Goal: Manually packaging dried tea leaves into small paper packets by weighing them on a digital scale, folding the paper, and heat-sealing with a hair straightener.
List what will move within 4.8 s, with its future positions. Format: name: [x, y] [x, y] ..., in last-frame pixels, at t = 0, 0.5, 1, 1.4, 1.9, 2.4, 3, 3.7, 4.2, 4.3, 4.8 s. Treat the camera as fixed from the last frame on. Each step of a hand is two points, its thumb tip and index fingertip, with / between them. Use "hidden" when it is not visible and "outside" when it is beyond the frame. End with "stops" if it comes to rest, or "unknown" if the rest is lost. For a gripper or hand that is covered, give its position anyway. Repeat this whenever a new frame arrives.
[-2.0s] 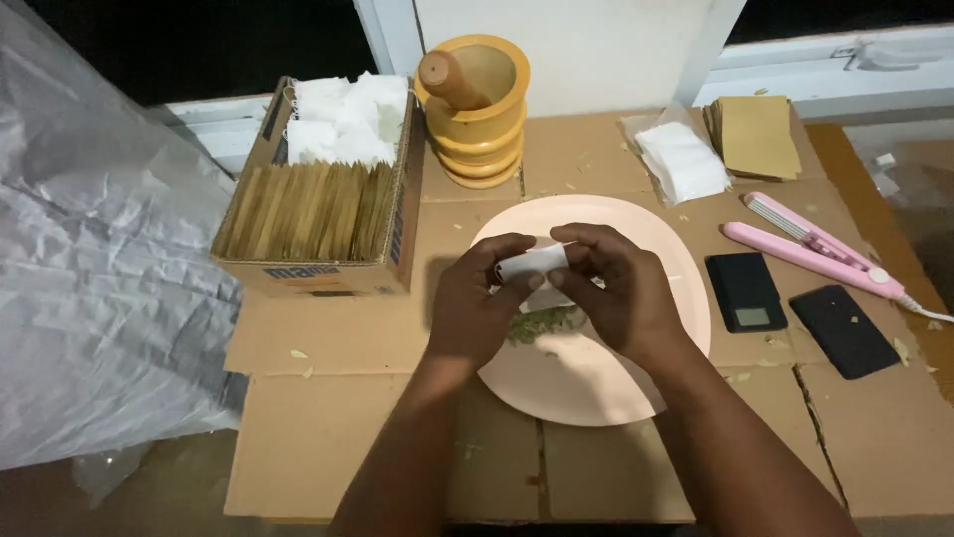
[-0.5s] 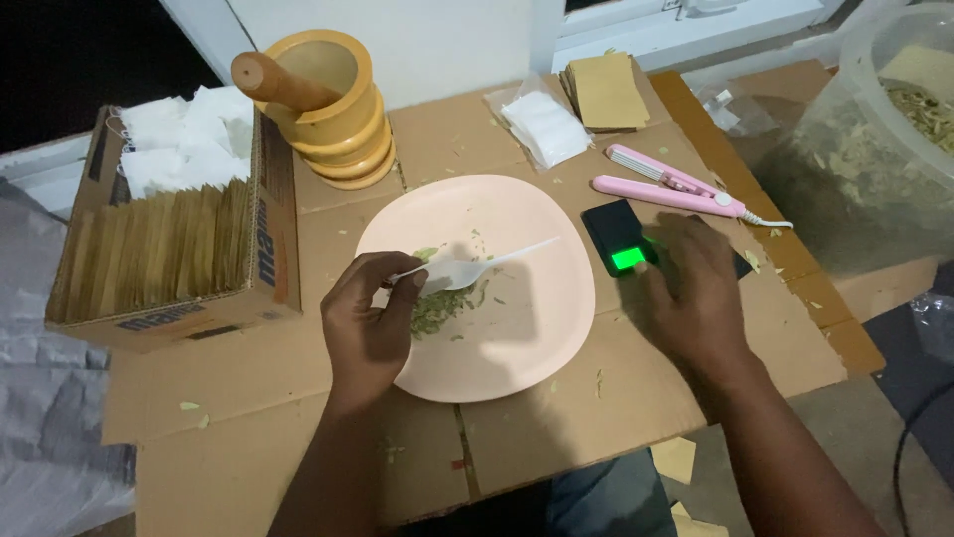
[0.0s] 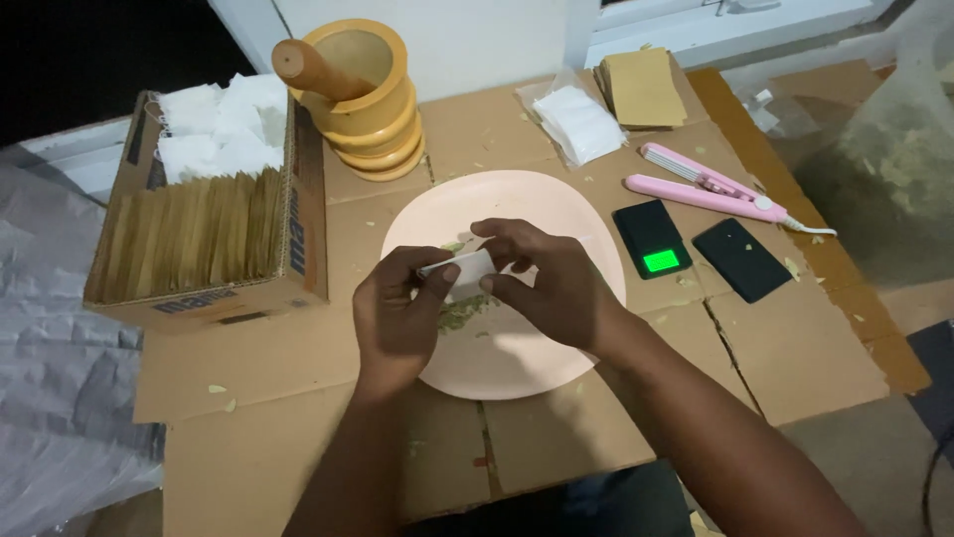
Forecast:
white paper tea bag: [464, 274] [486, 269] [649, 180] [663, 186] [663, 189] [652, 195] [640, 209] stops
right hand: [485, 284]/[476, 228] [511, 270]/[503, 223] [668, 185]/[680, 137] [685, 192]/[701, 148] [685, 191]/[701, 151] [676, 195]/[682, 159] [670, 209]/[671, 177] [690, 187]/[697, 165] [708, 183]/[712, 161] stops

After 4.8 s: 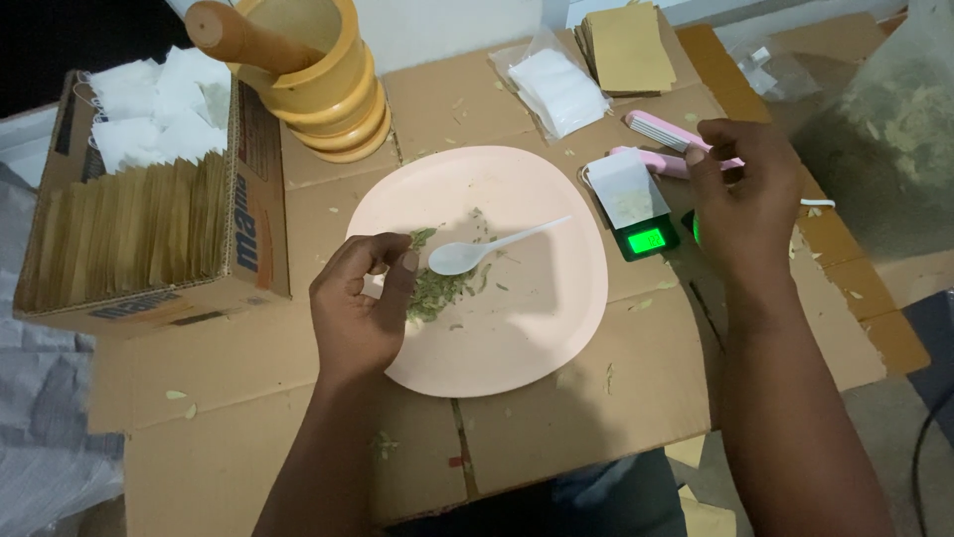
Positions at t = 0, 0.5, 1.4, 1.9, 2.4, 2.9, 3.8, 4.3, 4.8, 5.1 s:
white paper tea bag: [626, 189] [626, 189] [626, 189] [627, 197] [514, 199] [415, 262] [368, 243] [382, 246] stops
white plastic spoon: [489, 246] [489, 246] [489, 246] [489, 246] [489, 246] [481, 249] [468, 252] [510, 248] [459, 268] [484, 237]
left hand: [407, 256]/[412, 247] [407, 255]/[411, 248] [407, 256]/[413, 248] [394, 256]/[397, 247] [426, 270]/[410, 232] [415, 256]/[401, 231] [345, 237]/[355, 230] [357, 246]/[361, 227] stops
right hand: [697, 151]/[702, 131] [698, 152]/[701, 131] [649, 155]/[654, 135] [613, 161]/[608, 157] [539, 163]/[531, 162] [427, 241]/[414, 218] [501, 251]/[487, 240] [542, 223]/[525, 223] [488, 254]/[475, 250] [527, 211]/[503, 217]

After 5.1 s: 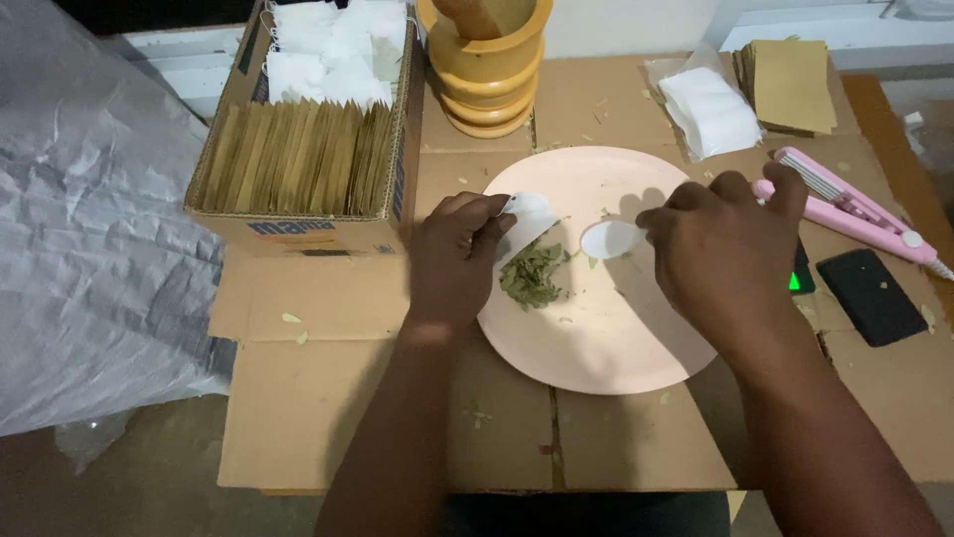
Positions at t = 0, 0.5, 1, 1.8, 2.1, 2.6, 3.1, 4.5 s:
white paper tea bag: [525, 224] [526, 223] [524, 221] [524, 223] [525, 223] [529, 224] [546, 239] [526, 211]
white plastic spoon: [620, 237] [570, 251] [603, 206] [565, 255] [561, 264] [608, 252] [627, 188] [582, 250]
left hand: [505, 220]/[509, 201] [510, 211]/[510, 199] [507, 206]/[509, 193] [510, 208]/[512, 193] [510, 208]/[514, 195] [512, 209]/[514, 198] [528, 228]/[533, 237] [503, 205]/[509, 190]
right hand: [681, 222]/[650, 222] [604, 248]/[597, 239] [644, 203]/[638, 198] [591, 250]/[579, 240] [594, 260]/[580, 249] [643, 251]/[618, 237] [672, 187]/[651, 168] [617, 261]/[605, 227]

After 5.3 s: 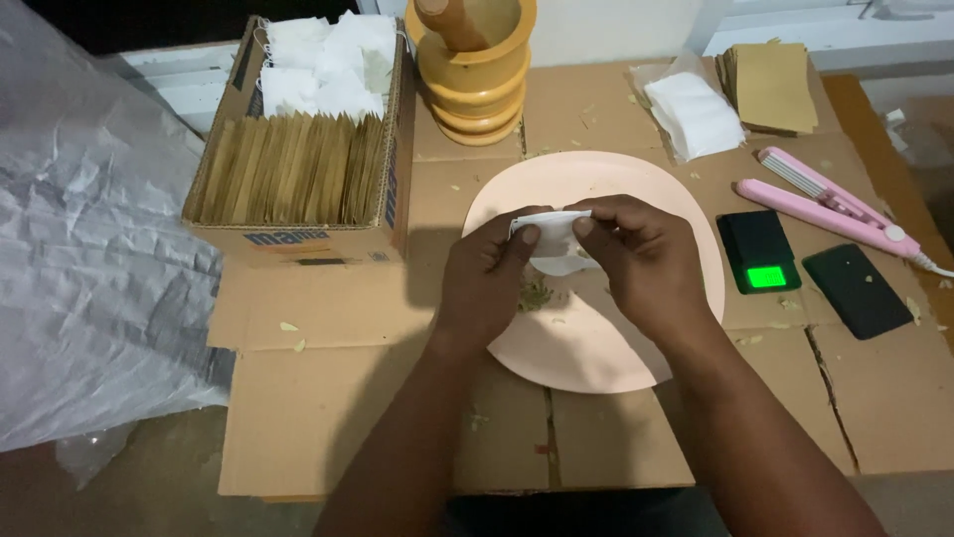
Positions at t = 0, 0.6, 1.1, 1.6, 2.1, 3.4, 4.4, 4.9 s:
left hand: [530, 220]/[541, 200] [538, 232]/[542, 222] [545, 240]/[540, 226] [548, 250]/[543, 232] [558, 254]/[552, 223] [532, 238]/[522, 252] [537, 239]/[533, 240] [540, 239]/[539, 237]
right hand: [578, 220]/[565, 214] [584, 222]/[578, 208] [578, 224]/[574, 212] [585, 229]/[583, 211] [588, 236]/[588, 211] [785, 289]/[759, 189] [809, 271]/[757, 196] [838, 292]/[824, 254]

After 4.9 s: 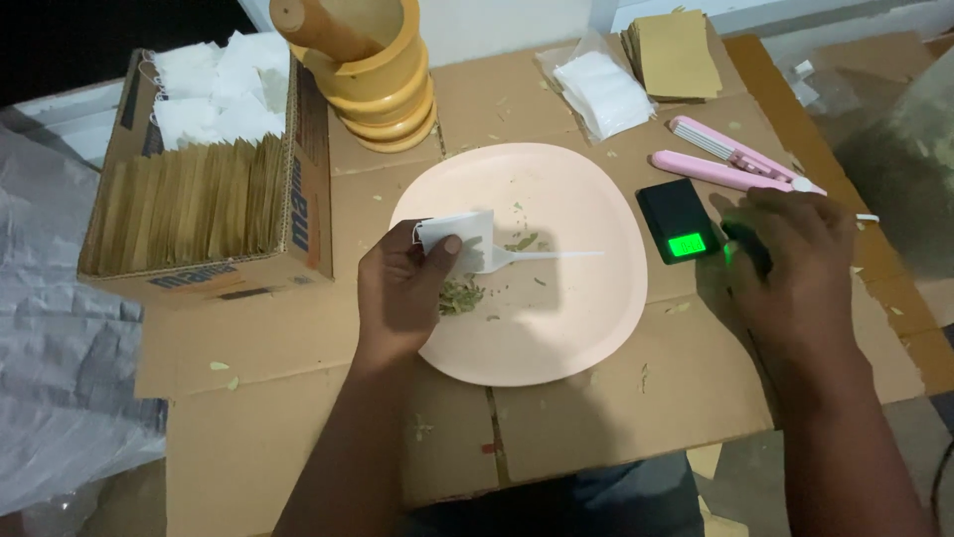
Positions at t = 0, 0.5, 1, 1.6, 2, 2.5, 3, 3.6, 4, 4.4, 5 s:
white paper tea bag: [461, 242] [459, 244] [463, 244] [491, 273] [588, 228] [694, 191] [691, 200] stops
pink hair straightener: [738, 163] [738, 163] [738, 163] [738, 163] [738, 163] [738, 163] [738, 163] [738, 163] [721, 160] [733, 142] [733, 146]
left hand: [454, 240]/[454, 239] [451, 241]/[455, 241] [455, 243]/[453, 249] [485, 263]/[487, 252] [485, 259]/[479, 228] [483, 260]/[483, 238] [482, 261]/[482, 239] [480, 261]/[482, 238] [480, 263]/[480, 239] [478, 260]/[479, 237] [474, 256]/[473, 235]
right hand: [746, 251]/[730, 216] [716, 261]/[721, 230] [715, 265]/[721, 223] [518, 259]/[499, 223] [628, 219]/[614, 193] [723, 181]/[734, 168] [715, 196]/[724, 186] [740, 177]/[747, 173] [761, 172]/[761, 161] [760, 161]/[767, 147] [768, 164]/[777, 148]

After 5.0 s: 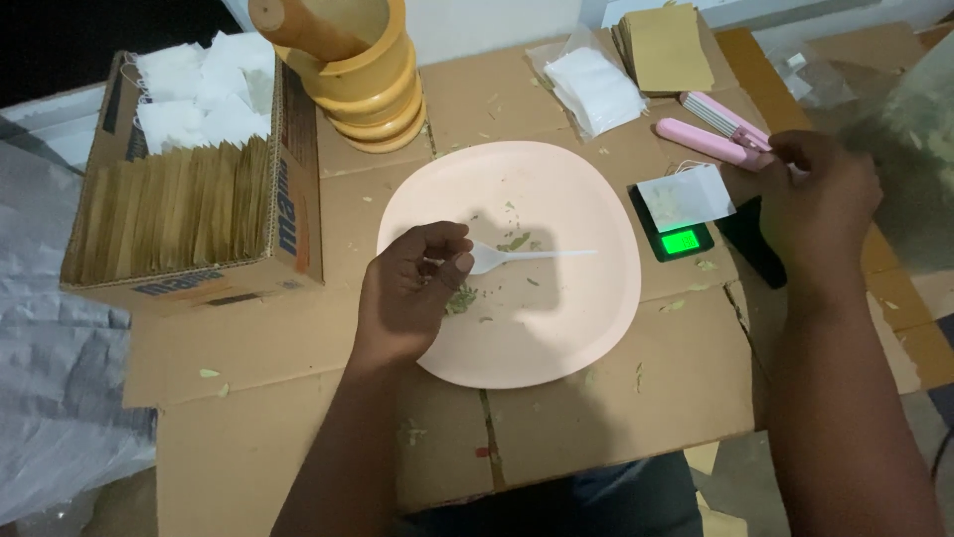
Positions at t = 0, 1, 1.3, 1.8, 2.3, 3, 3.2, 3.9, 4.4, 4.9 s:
white paper tea bag: [686, 198] [686, 198] [686, 198] [686, 198] [685, 198] [542, 205] [480, 242] [447, 235] stops
left hand: [465, 256]/[464, 235] [466, 258]/[467, 236] [467, 258]/[468, 237] [467, 258]/[466, 237] [467, 258]/[466, 236] [448, 249]/[440, 214] [458, 255]/[439, 209] [424, 236]/[418, 224] stops
right hand: [762, 158]/[770, 142] [748, 165]/[753, 149] [739, 169]/[745, 149] [741, 171]/[742, 153] [724, 185]/[725, 161] [564, 172]/[550, 137] [486, 223]/[468, 186] [727, 226]/[679, 187] [728, 264]/[673, 181] [726, 258]/[676, 181]

